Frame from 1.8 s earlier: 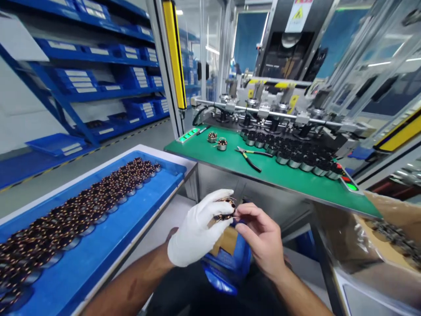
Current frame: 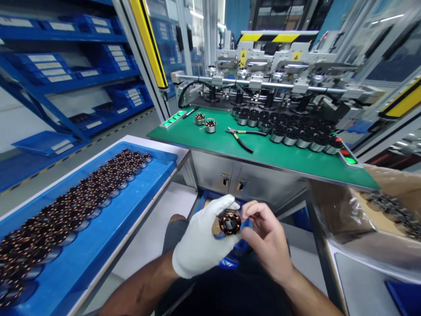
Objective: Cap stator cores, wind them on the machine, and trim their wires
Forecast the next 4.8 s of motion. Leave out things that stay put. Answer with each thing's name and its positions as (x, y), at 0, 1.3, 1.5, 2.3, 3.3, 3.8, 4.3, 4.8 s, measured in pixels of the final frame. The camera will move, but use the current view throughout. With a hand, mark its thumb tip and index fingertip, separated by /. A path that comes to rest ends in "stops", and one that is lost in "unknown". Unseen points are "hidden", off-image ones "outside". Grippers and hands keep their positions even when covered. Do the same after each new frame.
copper-wound stator core: (230, 222) (229, 227) (227, 228) (234, 241) (234, 233) (227, 238) (220, 237) (213, 236)
left hand: (237, 228)/(232, 198) (236, 235)/(241, 217) (228, 238)/(237, 218) (241, 249)/(249, 230) (223, 214)/(237, 242) (212, 212)/(230, 214) (192, 216)/(223, 204) (178, 210)/(192, 190)
right hand: (241, 222)/(245, 223) (246, 224)/(245, 233) (254, 220)/(248, 224) (244, 266)/(236, 248) (255, 238)/(250, 245) (249, 234)/(242, 241) unknown

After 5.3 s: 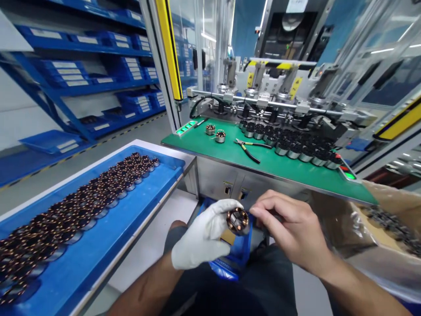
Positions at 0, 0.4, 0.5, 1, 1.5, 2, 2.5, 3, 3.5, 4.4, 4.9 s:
copper-wound stator core: (237, 220) (242, 226) (242, 226) (218, 222) (195, 213) (201, 203) (225, 213) (222, 218) (223, 223) (208, 233) (54, 272)
yellow and black cutting pliers: (249, 148) (249, 148) (249, 148) (249, 148) (248, 143) (248, 170) (250, 254) (248, 251) (251, 256) (243, 240) (245, 185)
left hand: (237, 248)/(235, 202) (249, 236)/(253, 216) (248, 238)/(250, 218) (226, 234)/(225, 209) (197, 215)/(198, 203) (204, 207)/(202, 194) (225, 222)/(227, 206) (224, 226)/(226, 212) (231, 232)/(227, 212) (221, 241)/(219, 223) (64, 268)/(67, 259)
right hand: (254, 208)/(257, 223) (249, 209)/(251, 221) (250, 210)/(251, 222) (233, 230)/(241, 243) (238, 151)/(243, 141) (258, 185)/(251, 167) (253, 278)/(243, 240) (247, 267)/(238, 237) (260, 291)/(249, 242) (244, 265)/(234, 235) unknown

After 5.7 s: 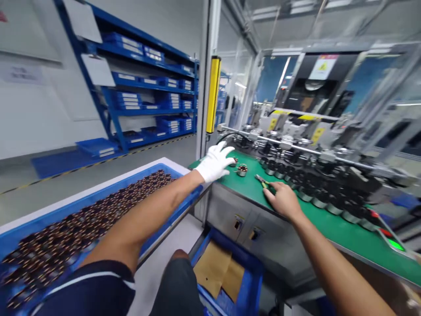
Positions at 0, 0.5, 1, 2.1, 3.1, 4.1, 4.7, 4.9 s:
copper-wound stator core: (242, 170) (241, 172) (264, 210) (270, 272) (269, 288) (258, 285) (264, 297) (270, 305)
left hand: (227, 173)/(230, 163) (245, 179)/(242, 176) (251, 221)/(271, 209) (272, 280)/(279, 258) (262, 289)/(277, 258) (262, 297)/(272, 278) (265, 310)/(278, 289) (263, 308)/(280, 287)
right hand: (264, 189)/(266, 185) (262, 187)/(265, 185) (287, 218)/(276, 214) (284, 294)/(292, 282) (286, 276)/(286, 281) (290, 286)/(286, 285) outside/(290, 308) outside/(283, 300)

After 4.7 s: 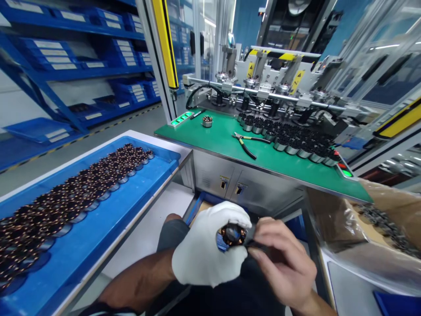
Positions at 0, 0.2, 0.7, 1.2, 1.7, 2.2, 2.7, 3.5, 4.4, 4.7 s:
copper-wound stator core: (234, 234) (238, 239) (238, 231) (241, 223) (244, 224) (241, 219) (241, 213) (246, 231) (210, 209) (209, 203)
yellow and black cutting pliers: (247, 142) (247, 142) (247, 142) (247, 142) (247, 142) (247, 142) (247, 142) (247, 142) (245, 144) (260, 167)
left hand: (235, 242)/(247, 225) (234, 241)/(250, 223) (245, 236)/(252, 217) (250, 236)/(238, 198) (232, 238)/(229, 208) (230, 223)/(229, 195) (231, 223)/(228, 192) (246, 260)/(251, 229) (215, 218)/(211, 198) (215, 215)/(210, 191)
right hand: (253, 247)/(253, 237) (250, 258)/(246, 234) (259, 240)/(251, 239) (260, 231)/(255, 236) (264, 222)/(260, 230) (263, 219)/(259, 223) (266, 209)/(263, 218) (255, 209)/(256, 220) (237, 152)/(241, 143) (261, 179)/(257, 163)

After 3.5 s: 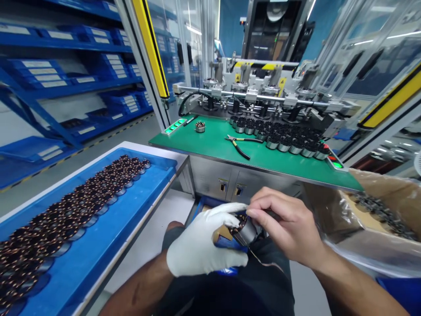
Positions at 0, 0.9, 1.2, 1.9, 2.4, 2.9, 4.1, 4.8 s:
copper-wound stator core: (244, 230) (208, 212) (207, 207) (216, 215) (217, 217) (214, 224) (43, 268) hidden
yellow and black cutting pliers: (239, 144) (239, 146) (254, 167) (241, 251) (248, 253) (243, 253) (236, 145) (230, 141)
left hand: (246, 258)/(249, 228) (214, 221)/(207, 201) (214, 218)/(207, 195) (220, 220)/(216, 207) (223, 231)/(215, 206) (225, 236)/(219, 211) (54, 267)/(55, 261) (206, 128)/(201, 123)
right hand: (250, 208)/(251, 218) (231, 154)/(235, 144) (256, 178)/(251, 163) (244, 268)/(236, 231) (254, 287)/(241, 239) (247, 279)/(238, 237) (235, 150)/(237, 145) (226, 144)/(230, 141)

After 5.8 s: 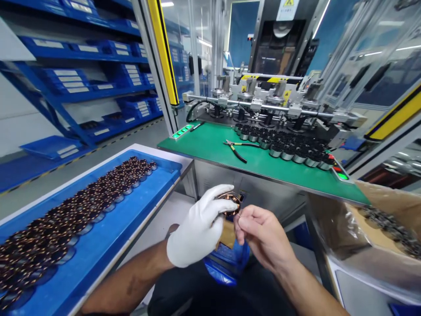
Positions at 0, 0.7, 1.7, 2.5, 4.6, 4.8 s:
copper-wound stator core: (230, 204) (226, 215) (229, 238) (223, 228) (215, 224) (218, 223)
left hand: (218, 211)/(233, 206) (230, 223)/(230, 218) (230, 239)/(236, 205) (230, 235)/(232, 219) (218, 234)/(223, 217) (229, 233)/(229, 217)
right hand: (237, 222)/(239, 226) (235, 238)/(238, 226) (233, 232)/(233, 231) (239, 224)/(239, 232) (247, 241)/(246, 222) (239, 240)/(235, 220)

